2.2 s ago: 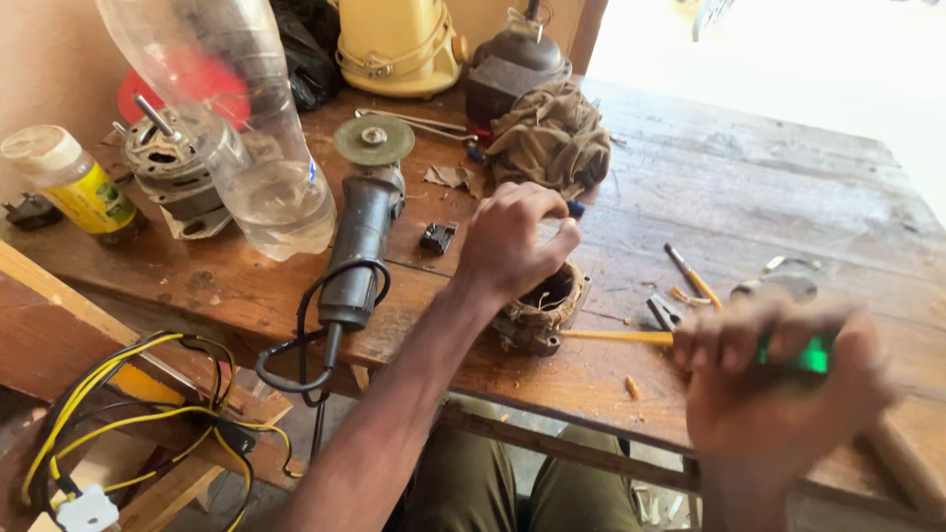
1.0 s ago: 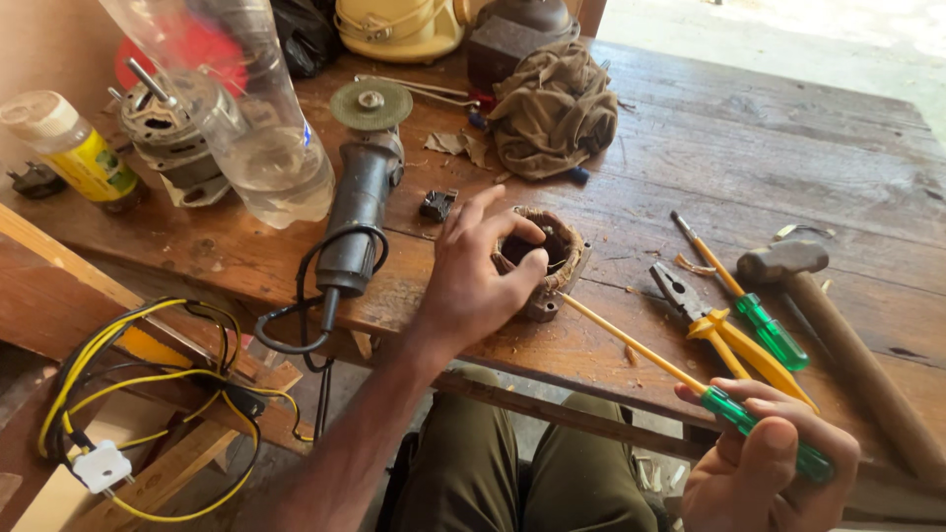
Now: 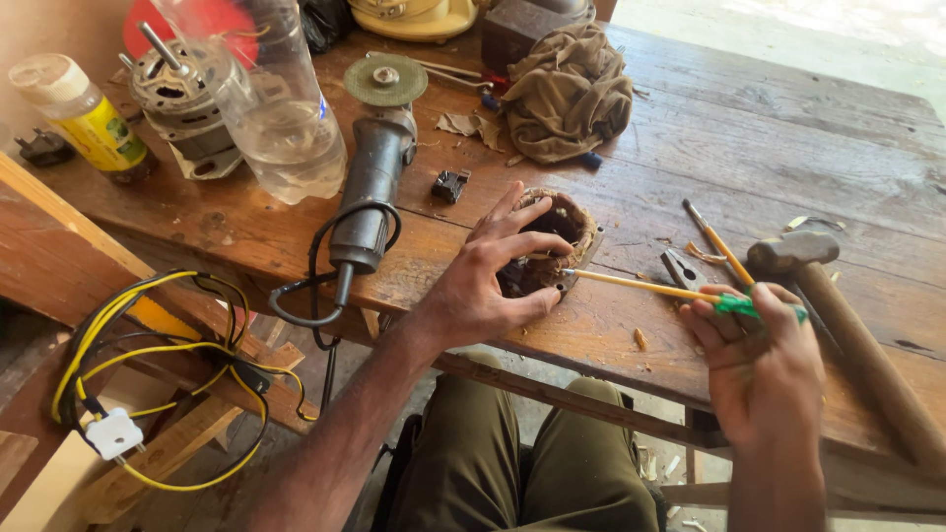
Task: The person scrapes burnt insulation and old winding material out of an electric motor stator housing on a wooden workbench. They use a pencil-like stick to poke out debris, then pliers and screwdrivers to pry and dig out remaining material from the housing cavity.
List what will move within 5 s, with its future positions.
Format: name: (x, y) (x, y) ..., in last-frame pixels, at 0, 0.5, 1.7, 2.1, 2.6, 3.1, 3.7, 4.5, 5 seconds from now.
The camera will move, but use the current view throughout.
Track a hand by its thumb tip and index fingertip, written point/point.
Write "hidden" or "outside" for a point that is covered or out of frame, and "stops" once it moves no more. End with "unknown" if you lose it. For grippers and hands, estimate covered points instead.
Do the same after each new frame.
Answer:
motor stator housing: (548, 244) (545, 245) (568, 244) (574, 249) (577, 249) (569, 251) (573, 253) (592, 244) (593, 256)
long yellow screwdriver with slim green handle: (687, 294) (682, 293) (694, 297) (709, 195) (646, 170) (614, 377) (723, 432) (772, 448) (760, 456)
left hand: (554, 302)/(565, 255) (553, 303)/(560, 257) (565, 301)/(556, 258) (590, 315)/(566, 263) (589, 310)/(567, 257) (583, 312)/(555, 259) (585, 309)/(563, 265) (578, 284)/(575, 266) (567, 276)/(580, 275)
right hand: (769, 292)/(756, 288) (777, 293)/(750, 291) (784, 277)/(763, 283) (772, 117)/(767, 127) (673, 76)/(665, 97) (610, 369)/(632, 357) (797, 521)/(768, 479) (869, 519)/(823, 486) (856, 522)/(802, 499)

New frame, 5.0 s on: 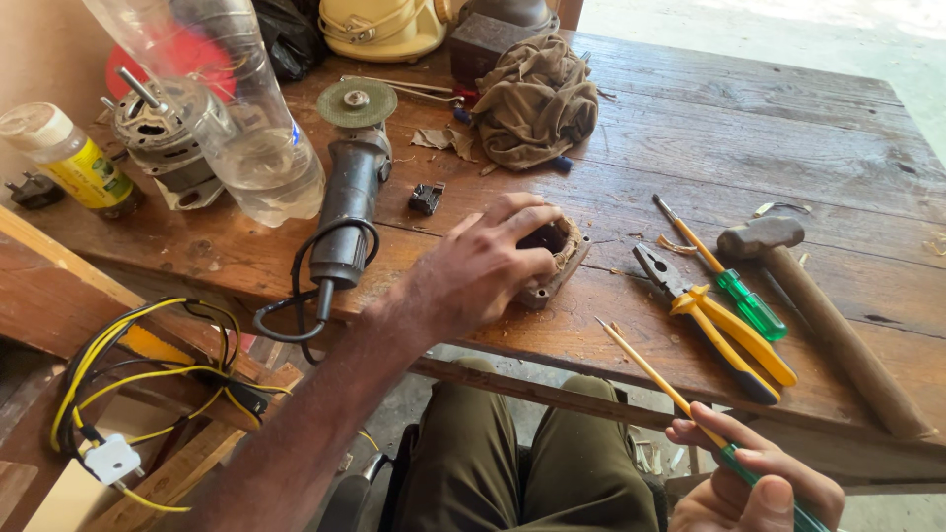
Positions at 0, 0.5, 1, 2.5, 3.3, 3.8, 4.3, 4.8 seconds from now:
motor stator housing: (547, 254) (535, 252) (530, 241) (528, 245) (537, 256) (543, 256) (531, 253) (538, 249)
long yellow screwdriver with slim green handle: (707, 429) (683, 425) (632, 369) (677, 333) (680, 349) (688, 381) (684, 397) (699, 399)
left hand: (525, 275)/(536, 273) (520, 292)/(520, 279) (522, 295)/(516, 278) (523, 289)/(515, 265) (525, 258)/(532, 246) (538, 254)/(534, 239) (539, 292)/(514, 271) (534, 270)/(524, 260)
right hand: (787, 481)/(747, 465) (762, 481)/(726, 452) (701, 407)/(677, 386) (779, 371)/(741, 360) (795, 390)/(758, 382) (770, 418)/(730, 396) (760, 436)/(730, 415) (771, 438)/(743, 415)

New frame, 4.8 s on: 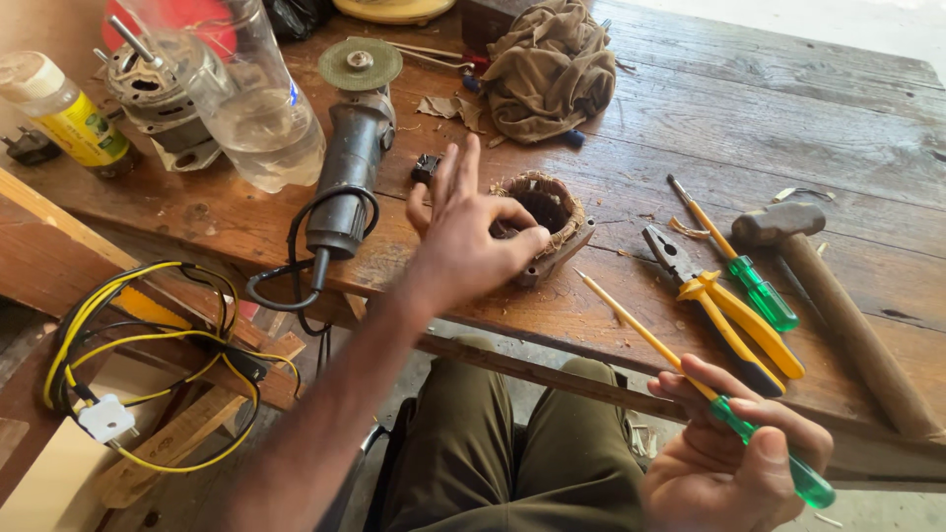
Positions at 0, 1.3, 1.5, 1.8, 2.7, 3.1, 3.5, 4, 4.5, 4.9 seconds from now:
motor stator housing: (541, 225) (542, 228) (543, 219) (537, 223) (560, 229) (547, 228) (557, 234) (566, 238) stops
long yellow screwdriver with slim green handle: (702, 389) (642, 369) (670, 380) (683, 396) (713, 376) (639, 227) stops
yellow-handled pliers: (704, 287) (704, 287) (704, 287) (704, 287) (704, 287) (704, 287) (682, 276) (647, 330) (609, 321) (612, 327)
left hand: (535, 247)/(526, 235) (528, 231)/(519, 234) (548, 242)/(528, 224) (539, 265)/(520, 260) (569, 214)/(560, 194) (566, 167)/(541, 178) (563, 156)/(552, 168) (555, 158)/(550, 165) stops
right hand: (777, 434)/(748, 408) (689, 417)/(678, 388) (726, 430)/(712, 397) (746, 438)/(725, 404) (743, 392)/(731, 375) (616, 269)/(624, 235) (679, 309)/(718, 301) (640, 383)/(646, 363) (594, 361)/(618, 350) (626, 362)/(607, 375)

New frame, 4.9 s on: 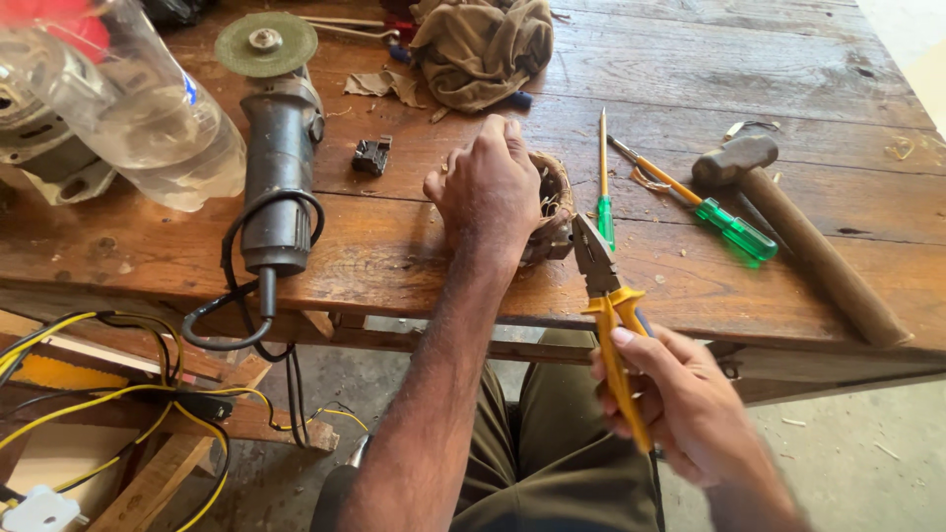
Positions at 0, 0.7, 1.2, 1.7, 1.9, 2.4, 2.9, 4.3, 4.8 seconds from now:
motor stator housing: (542, 210) (546, 207) (553, 207) (575, 217) (583, 212) (573, 219) (572, 217) (581, 215) (579, 218)
yellow-handled pliers: (613, 306) (594, 310) (649, 342) (621, 369) (639, 374) (646, 322) (635, 331) (643, 334) (616, 388)
left hand: (515, 123)/(510, 129) (524, 121)/(518, 137) (547, 121)/(535, 134) (599, 120)/(575, 114) (601, 140)/(584, 130) (598, 148)/(575, 158) (587, 145)/(565, 163) (604, 146)/(575, 163) (608, 141)/(575, 159)
right hand: (630, 338)/(612, 355) (592, 351)/(572, 362) (612, 376)/(603, 377) (615, 423)/(611, 410) (634, 429)/(620, 401) (624, 368)/(638, 337) (659, 356)/(620, 363) (671, 371)/(660, 386) (610, 439)/(604, 434)

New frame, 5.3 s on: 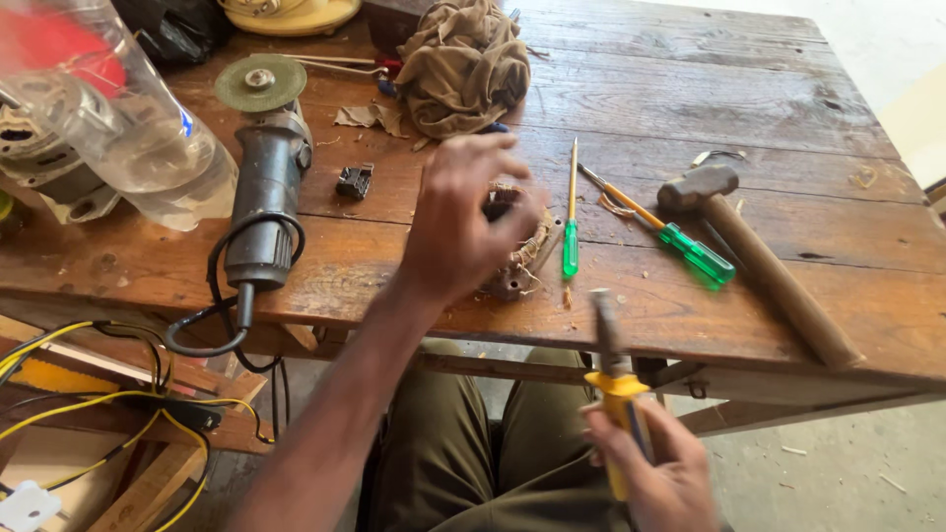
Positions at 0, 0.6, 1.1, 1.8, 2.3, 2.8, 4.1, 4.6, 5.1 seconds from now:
motor stator housing: (514, 242) (517, 230) (517, 235) (500, 233) (497, 231) (497, 231) (485, 237) stops
yellow-handled pliers: (616, 386) (632, 382) (600, 381) (584, 352) (630, 332) (667, 295) stops
left hand: (538, 205)/(523, 190) (539, 261)/(529, 256) (536, 229)/(528, 233) (521, 311)/(516, 297) (532, 315)/(535, 293) (549, 307)/(544, 285) (523, 279)/(502, 233) (525, 280)/(507, 252) (519, 272)/(501, 265)
right hand: (601, 426)/(594, 410) (613, 410)/(605, 396) (584, 419)/(581, 403) (564, 386)/(578, 359) (600, 367)/(623, 343) (552, 315)/(554, 273) (508, 201)/(507, 222) (571, 233)/(554, 253) (561, 214)/(541, 229)

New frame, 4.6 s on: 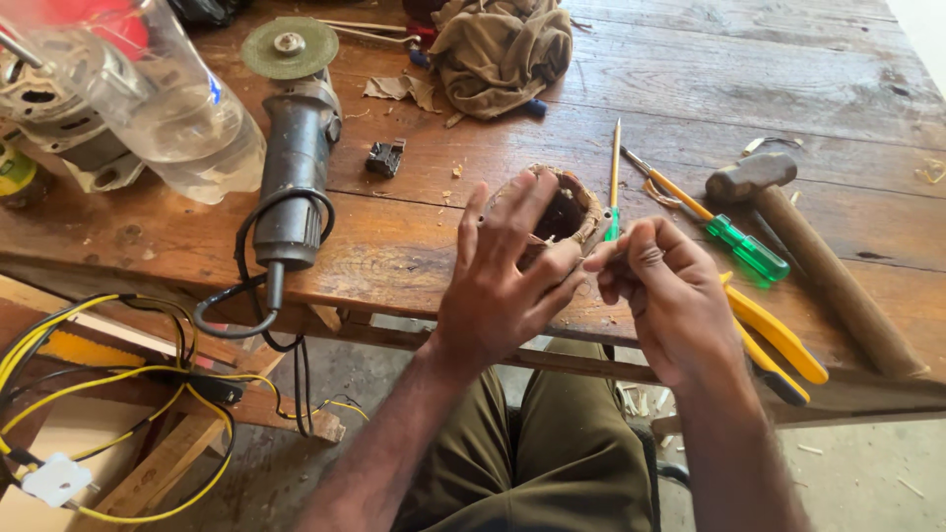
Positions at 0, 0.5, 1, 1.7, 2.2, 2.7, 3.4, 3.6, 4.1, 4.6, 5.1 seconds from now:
motor stator housing: (553, 222) (552, 223) (567, 226) (576, 239) (569, 224) (567, 226) (545, 237) (544, 232) (548, 241) (560, 230) (551, 227)
left hand: (584, 275)/(568, 245) (582, 267)/(561, 259) (606, 262)/(559, 264) (550, 265)/(542, 234) (583, 173)/(583, 157) (581, 163)/(571, 165) (556, 153)/(560, 153) (542, 145)/(548, 144) (537, 151)/(541, 151) (543, 149)/(548, 147) (534, 160)/(546, 158)
right hand: (643, 226)/(620, 248) (639, 205)/(611, 221) (635, 239)/(618, 243) (575, 317)/(578, 265) (587, 287)/(602, 251) (577, 264)/(576, 288) (552, 256)/(564, 227) (562, 243)/(554, 231) (569, 223)/(555, 223) (610, 308)/(620, 296) (659, 415)/(671, 398)

